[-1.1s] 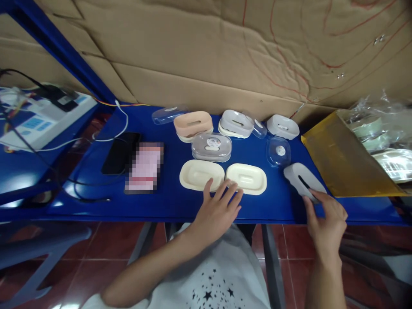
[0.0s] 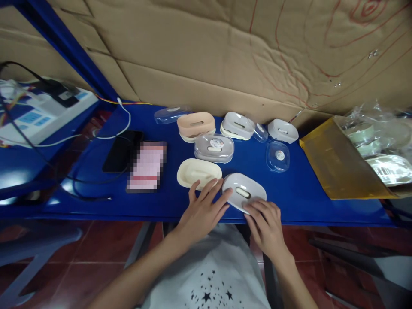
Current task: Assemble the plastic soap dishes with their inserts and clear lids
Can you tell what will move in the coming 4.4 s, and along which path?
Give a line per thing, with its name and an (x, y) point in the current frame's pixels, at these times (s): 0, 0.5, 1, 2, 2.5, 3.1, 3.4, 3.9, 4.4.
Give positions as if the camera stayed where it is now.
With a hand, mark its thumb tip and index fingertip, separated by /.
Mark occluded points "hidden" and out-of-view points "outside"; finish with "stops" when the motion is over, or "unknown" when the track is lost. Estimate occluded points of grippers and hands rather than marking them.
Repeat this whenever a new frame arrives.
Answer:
grey slotted insert: (244, 192) (241, 183) (238, 177) (239, 175) (238, 177) (247, 149) stops
clear lid with sticker: (278, 156) (278, 156) (278, 152) (241, 172) (239, 174) (248, 149) stops
grey slotted insert: (283, 130) (283, 130) (283, 130) (283, 130) (283, 130) (283, 130) (283, 129) (266, 154) (269, 152)
left hand: (228, 204)/(232, 190) (229, 194)/(229, 188) (228, 188)/(228, 180) (223, 183)/(230, 170) (218, 182)/(228, 174) (217, 182)/(228, 175) (216, 184)/(233, 177) (216, 181)/(235, 172) (221, 181)/(228, 171)
right hand: (251, 215)/(244, 205) (248, 201)/(242, 195) (264, 164)/(274, 156) (243, 188)/(240, 171) (243, 192)/(238, 177) (264, 170)/(260, 150) (273, 146)/(278, 133) (269, 169)/(267, 149) (267, 161)/(263, 151)

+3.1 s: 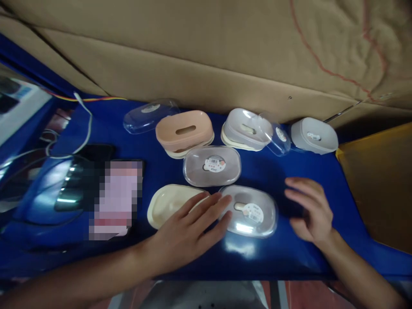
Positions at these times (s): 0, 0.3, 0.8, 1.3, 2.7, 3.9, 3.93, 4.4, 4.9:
cream soap dish base: (175, 206) (175, 206) (175, 206) (175, 206) (233, 241) (227, 228) (226, 228) hidden hidden
grey slotted insert: (314, 136) (314, 135) (288, 185) (290, 172) (308, 166) (226, 223) (225, 223) stops
left hand: (214, 226)/(228, 219) (213, 227)/(237, 221) (211, 224)/(239, 221) (219, 226)/(228, 214) (231, 272)/(249, 258) (201, 233)/(222, 217) (201, 232)/(222, 216) (208, 238)/(222, 207) (205, 237)/(219, 223)
right hand: (285, 217)/(282, 187) (297, 163)/(306, 144) (293, 211)/(295, 191) (287, 188)/(281, 174) (289, 186)/(292, 160) (233, 244)/(223, 225) (231, 245)/(222, 226) (231, 244)/(217, 234) (295, 170)/(299, 145)

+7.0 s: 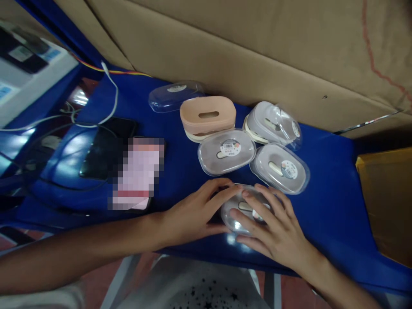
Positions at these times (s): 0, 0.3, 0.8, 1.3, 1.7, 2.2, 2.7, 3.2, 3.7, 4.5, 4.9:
grey slotted insert: (247, 209) (251, 211) (247, 209) (265, 195) (278, 202) (306, 203) (337, 205) stops
clear lid with sticker: (248, 209) (249, 212) (247, 210) (268, 196) (280, 203) (310, 204) (340, 205) stops
grey insert on cream base: (268, 124) (268, 124) (268, 124) (268, 124) (268, 124) (268, 124) (265, 137) (259, 172) (255, 196) stops
clear lid with sticker: (284, 125) (284, 125) (284, 125) (284, 125) (284, 125) (284, 125) (289, 141) (282, 184) (258, 194) (257, 198) (257, 198)
left hand: (231, 231)/(244, 188) (232, 232)/(246, 188) (231, 226)/(245, 193) (228, 215)/(242, 203) (223, 204)/(240, 202) (260, 156)/(270, 134) (235, 188)/(261, 179) (246, 208)/(255, 200) (239, 212)/(250, 200) (243, 221)/(252, 179) (239, 217)/(252, 179)
right hand: (240, 233)/(231, 211) (241, 232)/(229, 215) (242, 229)/(225, 220) (252, 218)/(254, 188) (276, 217)/(280, 188) (303, 184)/(322, 149) (277, 166)/(267, 148) (284, 205)/(293, 171) (249, 228)/(261, 175) (262, 221)/(251, 200) (260, 220)/(248, 201)

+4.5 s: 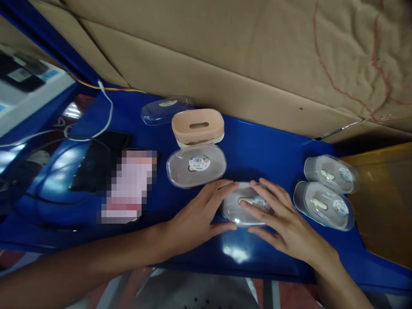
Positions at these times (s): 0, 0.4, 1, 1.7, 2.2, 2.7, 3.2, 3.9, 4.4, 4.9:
grey soap dish with clear lid: (196, 166) (196, 166) (196, 166) (209, 168) (256, 177) (277, 164) stops
grey insert on cream base: (247, 203) (247, 204) (248, 207) (286, 158) (299, 144) stops
clear lid with sticker: (248, 203) (249, 204) (250, 207) (289, 157) (301, 143) stops
peach slotted insert: (198, 125) (198, 125) (198, 125) (198, 125) (199, 125) (227, 180) (239, 175) (220, 200) (229, 194) (233, 197)
cream soap dish base: (200, 142) (200, 142) (200, 142) (200, 142) (203, 143) (229, 198) (224, 200) (220, 217) hidden hidden
clear lid with sticker: (167, 110) (167, 110) (167, 110) (167, 110) (163, 112) (209, 157) (209, 147) (209, 147) (211, 155) (233, 196)
left hand: (235, 227)/(240, 184) (231, 223)/(241, 185) (231, 224)/(241, 186) (219, 188)/(223, 171) (201, 139)/(192, 109) (221, 192)/(226, 172) (219, 199)/(227, 166) (214, 186)/(222, 163) (208, 169)/(205, 148) (224, 215)/(231, 193)
right hand: (253, 226)/(241, 205) (251, 225)/(238, 206) (246, 227)/(235, 205) (277, 194)/(276, 172) (264, 195)/(258, 176) (257, 199)/(253, 181) (257, 201)/(246, 189) (247, 222)/(231, 215) (246, 217)/(238, 211) (251, 214)/(244, 195)

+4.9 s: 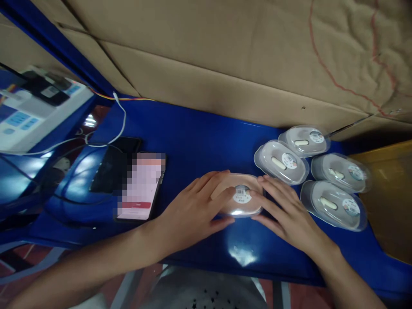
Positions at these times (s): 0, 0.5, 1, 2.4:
grey soap dish with clear lid: (281, 162) (281, 162) (279, 162) (262, 183)
peach slotted insert: (238, 196) (240, 191) (219, 156) (200, 186)
clear lid with sticker: (238, 194) (240, 189) (220, 155) (200, 193)
left hand: (230, 214)/(235, 192) (230, 210)/(238, 188) (212, 175)/(217, 152) (254, 216)/(269, 189)
right hand: (256, 213)/(249, 193) (256, 208)/(247, 188) (278, 184)/(288, 159) (253, 204)/(261, 174)

